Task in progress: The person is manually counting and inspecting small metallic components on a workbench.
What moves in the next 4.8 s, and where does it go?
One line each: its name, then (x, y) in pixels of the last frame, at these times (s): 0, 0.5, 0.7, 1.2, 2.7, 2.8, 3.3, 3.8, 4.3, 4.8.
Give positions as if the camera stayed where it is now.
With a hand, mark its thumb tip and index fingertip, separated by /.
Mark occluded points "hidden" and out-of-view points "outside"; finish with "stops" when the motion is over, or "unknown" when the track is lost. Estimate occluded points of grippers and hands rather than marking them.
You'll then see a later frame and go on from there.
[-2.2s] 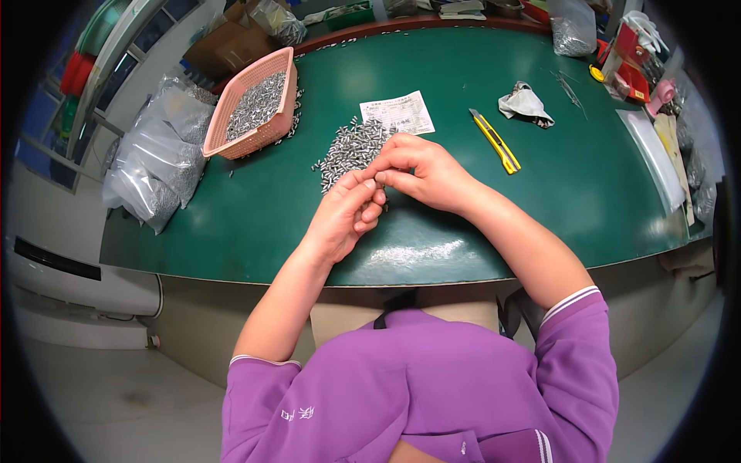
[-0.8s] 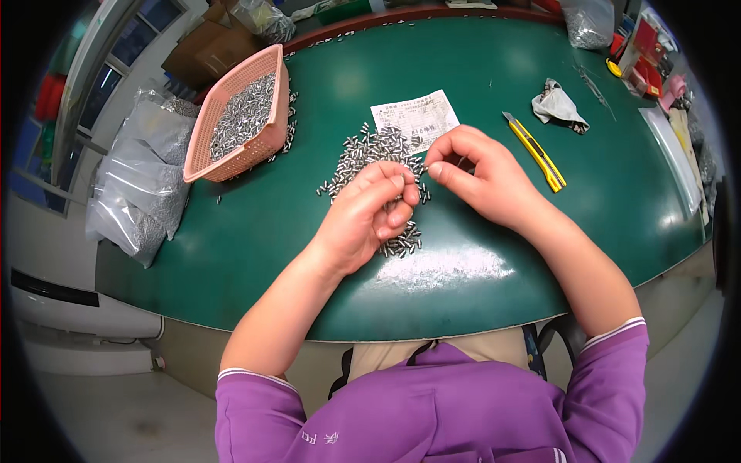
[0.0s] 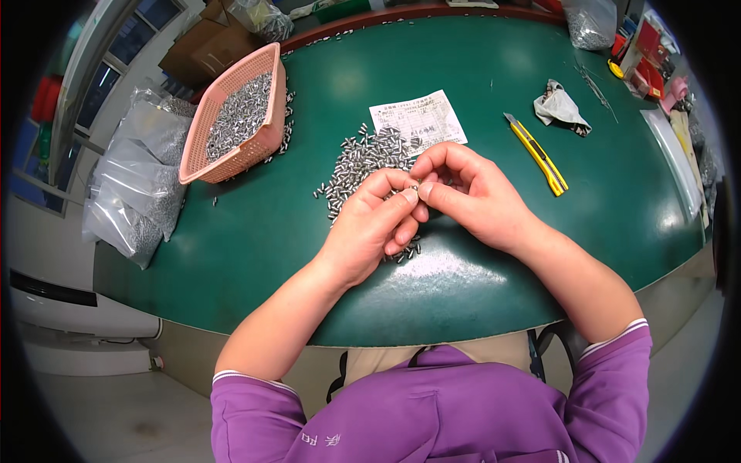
left hand: (412, 190)/(417, 189) (411, 191)/(415, 184) (411, 190)/(416, 186) (387, 178)/(410, 179) (402, 181)/(417, 184) (402, 182)/(415, 180) (416, 193)/(419, 187) (408, 188)/(421, 184) (417, 193)/(416, 182) (409, 186)/(419, 188)
right hand: (424, 189)/(415, 177) (423, 189)/(409, 171) (424, 190)/(409, 171) (441, 176)/(436, 161) (440, 191)/(437, 182) (441, 185)/(439, 175) (427, 181)/(423, 179) (437, 203)/(436, 190) (427, 182)/(423, 177) (451, 178)/(431, 168)

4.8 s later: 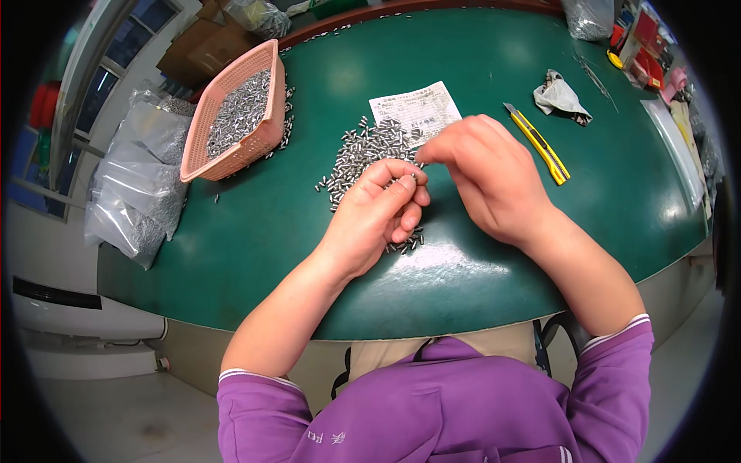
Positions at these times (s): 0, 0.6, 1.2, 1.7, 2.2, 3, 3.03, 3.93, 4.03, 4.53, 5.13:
left hand: (411, 176)/(422, 178) (419, 168)/(432, 169) (412, 166)/(424, 168) (384, 155)/(396, 153) (381, 159)/(396, 154) (386, 164)/(402, 162) (386, 164)/(402, 162) (407, 172)/(410, 166) (406, 171)/(410, 167) (391, 167)/(410, 164) (396, 168)/(408, 166)
right hand: (453, 167)/(433, 157) (589, 402)/(592, 407) outside (491, 140)/(480, 132) (441, 164)/(438, 154) (454, 165)/(452, 157) (454, 167)/(453, 159) (417, 166)/(410, 165) (418, 161)/(411, 159) (442, 158)/(432, 146) (442, 165)/(444, 156)

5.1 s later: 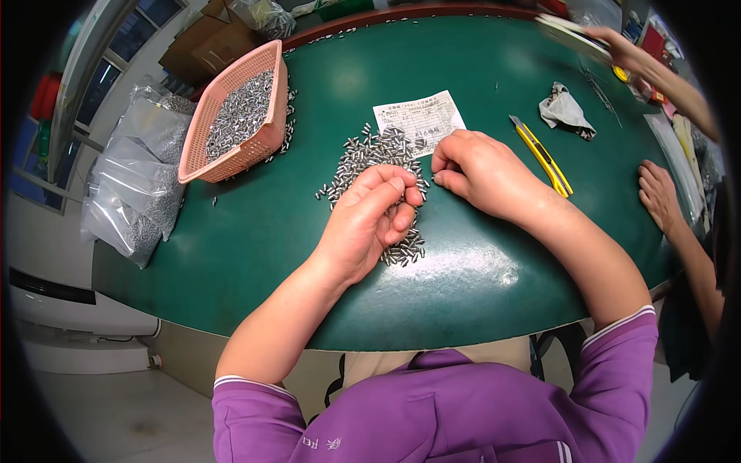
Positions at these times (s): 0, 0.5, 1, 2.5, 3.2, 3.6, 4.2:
right hand: (443, 177)/(445, 168) (441, 176)/(435, 164) (442, 181)/(437, 170) (422, 183)/(419, 172) (441, 193)/(437, 182) (429, 184)/(429, 171) (442, 192)/(436, 180)

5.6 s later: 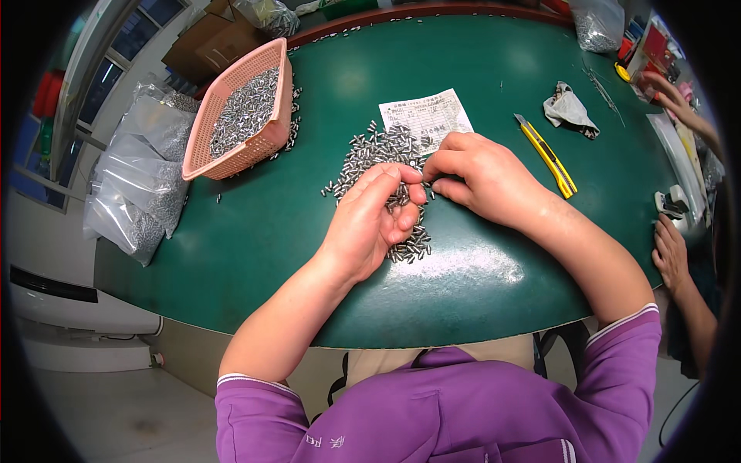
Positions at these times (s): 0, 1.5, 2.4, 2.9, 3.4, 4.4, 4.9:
left hand: (395, 170)/(413, 175) (389, 167)/(405, 171) (400, 170)/(416, 176) (404, 171)/(412, 176) (412, 177)/(418, 178) (393, 170)/(399, 166) (385, 167)/(396, 164)
right hand: (444, 186)/(440, 174) (476, 225)/(471, 212) (450, 194)/(441, 181) (437, 177)/(439, 172) (429, 182)/(427, 170) (654, 48)/(635, 19) (444, 180)/(443, 170)

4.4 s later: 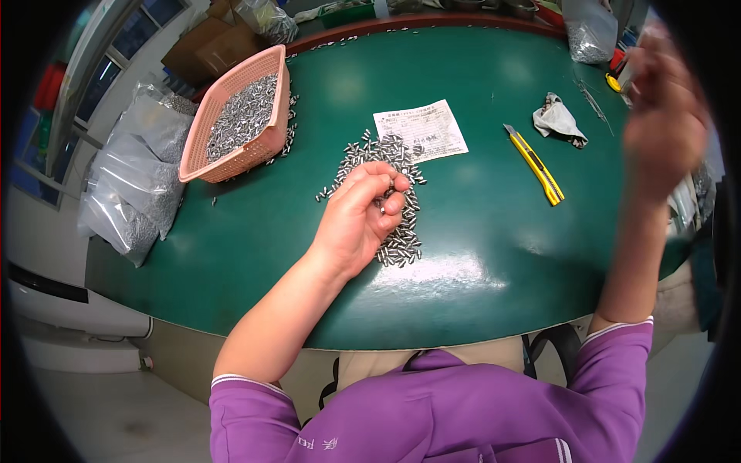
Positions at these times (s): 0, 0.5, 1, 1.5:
left hand: (386, 177)/(392, 173) (378, 174)/(389, 172) (401, 184)/(403, 181) (405, 186)/(409, 184)
right hand: (638, 58)/(620, 31) (435, 188)/(433, 177) (420, 180)/(423, 177) (418, 190)/(411, 176)

